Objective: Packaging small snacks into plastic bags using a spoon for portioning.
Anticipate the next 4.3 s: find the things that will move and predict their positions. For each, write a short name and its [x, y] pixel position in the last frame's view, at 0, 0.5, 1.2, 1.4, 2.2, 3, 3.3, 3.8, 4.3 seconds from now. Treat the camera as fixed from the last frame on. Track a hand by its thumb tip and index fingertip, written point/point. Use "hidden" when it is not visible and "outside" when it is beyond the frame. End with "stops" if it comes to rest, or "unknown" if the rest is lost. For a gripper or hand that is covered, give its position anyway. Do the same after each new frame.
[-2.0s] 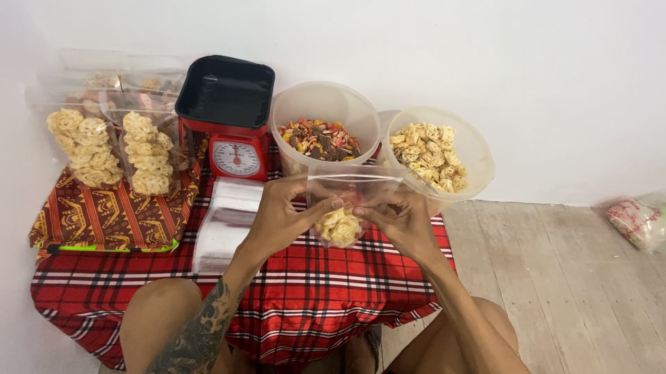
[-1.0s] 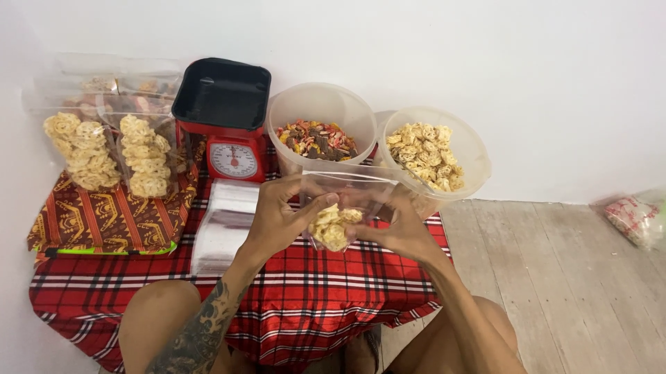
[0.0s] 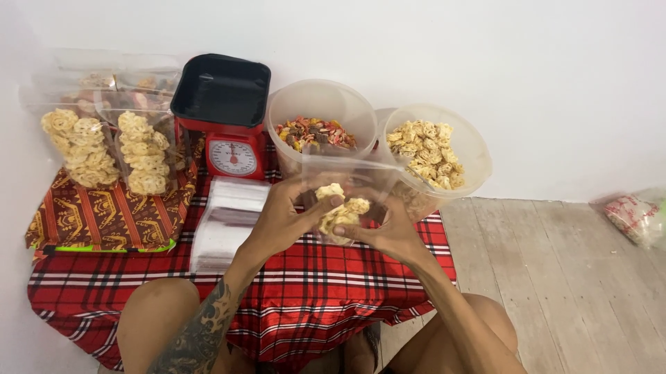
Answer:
clear zip bag with yellow snacks: [344, 203] [342, 208] [319, 200] [315, 199] [327, 210] [330, 213] [334, 219] [344, 221] [346, 220]
left hand: [338, 204]/[338, 187] [336, 196]/[335, 193] [367, 213]/[282, 144] [359, 219]/[293, 142] [349, 239]/[329, 158] [349, 245]/[333, 168] [348, 253]/[337, 173] [360, 259]/[350, 166] [348, 263]/[348, 176]
right hand: [336, 232]/[342, 193] [351, 215]/[349, 201] [324, 223]/[331, 217] [315, 248]/[324, 211] [350, 208]/[345, 194] [349, 214]/[353, 193] [351, 215]/[350, 202] [373, 211]/[340, 214] [364, 234]/[360, 213]

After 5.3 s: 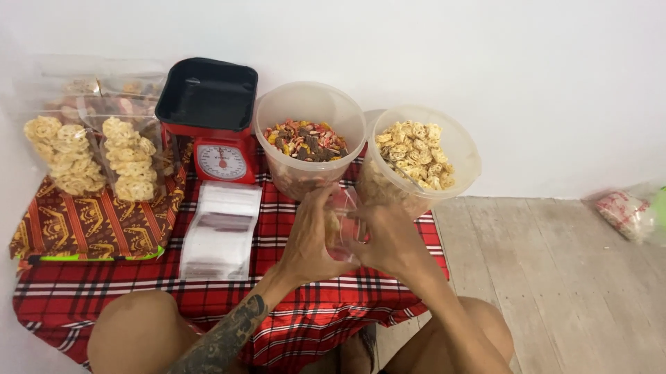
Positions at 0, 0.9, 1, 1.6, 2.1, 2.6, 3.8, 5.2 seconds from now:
clear zip bag with yellow snacks: [338, 223] [325, 212] [326, 211] [324, 211] [324, 210] [327, 209] [320, 219] [323, 211]
metal spoon: hidden [412, 159] [410, 158] [447, 147] [444, 139] [449, 160] [373, 201] [345, 206]
round yellow cracker: hidden hidden hidden hidden hidden [405, 157] [330, 217] hidden
left hand: [366, 259]/[339, 183] [352, 238]/[327, 177] [351, 237]/[327, 175] [349, 239]/[325, 175] [347, 239]/[324, 176] [350, 236]/[327, 175] [354, 237]/[328, 180] [315, 191]/[317, 186]
right hand: [345, 242]/[345, 223] [418, 164]/[418, 154] [411, 157]/[407, 151] [461, 140]/[454, 141] [455, 136]/[449, 136] [476, 151]/[462, 155] [389, 182]/[384, 191] [357, 201]/[349, 203]

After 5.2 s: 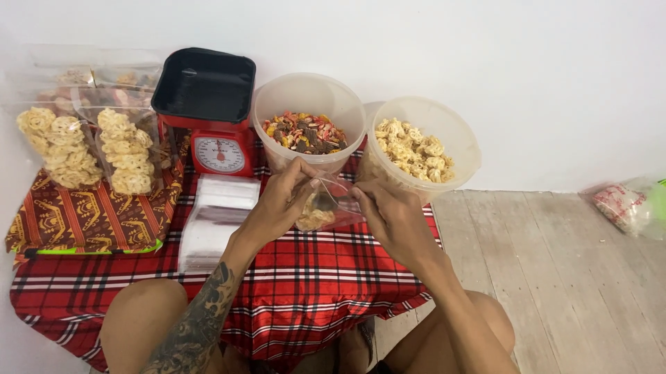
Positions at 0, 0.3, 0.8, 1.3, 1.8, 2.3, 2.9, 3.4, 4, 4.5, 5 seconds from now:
metal spoon: [346, 198] [343, 198] [340, 198] [347, 202] [340, 207] [339, 206] [339, 204] [344, 202] [454, 149] [450, 152] [419, 175]
round yellow cracker: hidden hidden hidden hidden hidden hidden hidden hidden hidden [402, 148] [368, 183]
left hand: [315, 184]/[317, 179] [313, 181]/[314, 177] [314, 187]/[317, 177] [353, 227]/[325, 170] [346, 231]/[324, 172] [349, 230]/[325, 172] [350, 229]/[329, 173] [347, 230]/[330, 172] [338, 227]/[330, 154] [336, 228]/[330, 157] [337, 236]/[334, 164]
right hand: [358, 194]/[349, 196] [351, 195]/[345, 196] [349, 192]/[340, 195] [358, 201]/[344, 200] [349, 210]/[340, 209] [346, 201]/[342, 200] [345, 202]/[343, 200] [355, 192]/[355, 195] [488, 139]/[475, 142] [486, 143]/[471, 147] [452, 152]/[441, 161]

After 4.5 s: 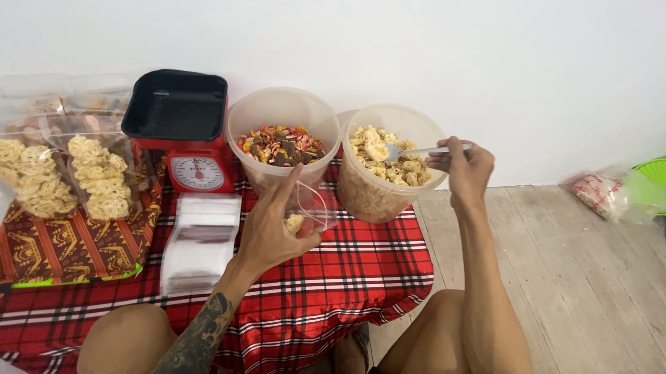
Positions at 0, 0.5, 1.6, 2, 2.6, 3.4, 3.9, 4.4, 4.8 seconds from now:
clear zip bag with yellow snacks: [307, 213] [310, 217] [313, 220] stops
metal spoon: [423, 151] [393, 176] [326, 211] [336, 205] [338, 212] [330, 216] [328, 216] [333, 213] [331, 211]
round yellow cracker: [377, 151] [345, 188] hidden hidden hidden hidden hidden hidden hidden
left hand: [317, 235]/[304, 165] [318, 243]/[309, 172] [335, 246]/[309, 176] [334, 248]/[311, 180] [330, 253]/[314, 182] [324, 251]/[320, 181] stops
right hand: [455, 140]/[443, 144] [422, 151]/[413, 161] [330, 194]/[330, 197] [347, 188]/[346, 192] [350, 201]/[346, 207] [350, 216]/[336, 216] [343, 218]/[332, 216] [348, 211]/[340, 208] [352, 212]/[342, 212]

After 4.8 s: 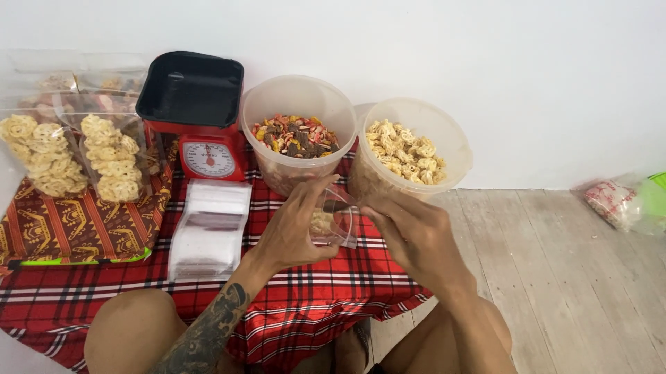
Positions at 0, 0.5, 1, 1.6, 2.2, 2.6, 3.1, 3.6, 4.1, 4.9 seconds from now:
metal spoon: [350, 207] [345, 215] [345, 215] [355, 209] [428, 156] [434, 157] [442, 161] [450, 159] [369, 197] [347, 200]
round yellow cracker: hidden hidden hidden hidden hidden [390, 163] [396, 168] [399, 159] [324, 214] hidden
left hand: [335, 245]/[339, 177] [329, 251]/[343, 178] [327, 253]/[341, 178] [332, 248]/[336, 170] [331, 232]/[315, 174] [334, 235]/[319, 175] [336, 235]/[321, 175] [335, 239]/[328, 177] [343, 242]/[334, 182] [341, 236]/[330, 170]
right hand: [371, 210]/[361, 208] [365, 223]/[353, 226] [364, 224]/[348, 227] [380, 209]/[366, 214] [459, 141]/[449, 148] [465, 143]/[451, 151] [474, 150]/[461, 156] [487, 145]/[473, 152] [380, 179]/[375, 184] [358, 189]/[352, 189]

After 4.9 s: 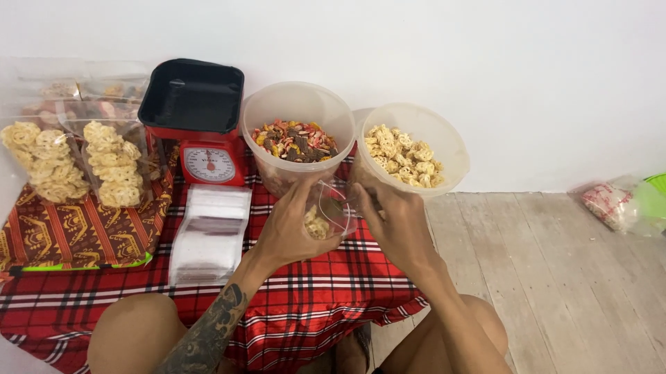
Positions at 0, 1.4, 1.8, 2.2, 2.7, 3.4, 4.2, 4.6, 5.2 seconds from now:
metal spoon: [349, 202] [432, 149] [435, 159] [435, 164] [439, 161] [437, 167] [356, 202] [454, 154] [437, 165]
right hand: [360, 190]/[353, 191] [459, 137]/[446, 143] [470, 149]/[457, 154] [476, 147]/[462, 154] [469, 147]/[455, 153] [470, 149]/[458, 156] [372, 188]/[367, 189] [493, 143]/[475, 150] [471, 152]/[456, 159]

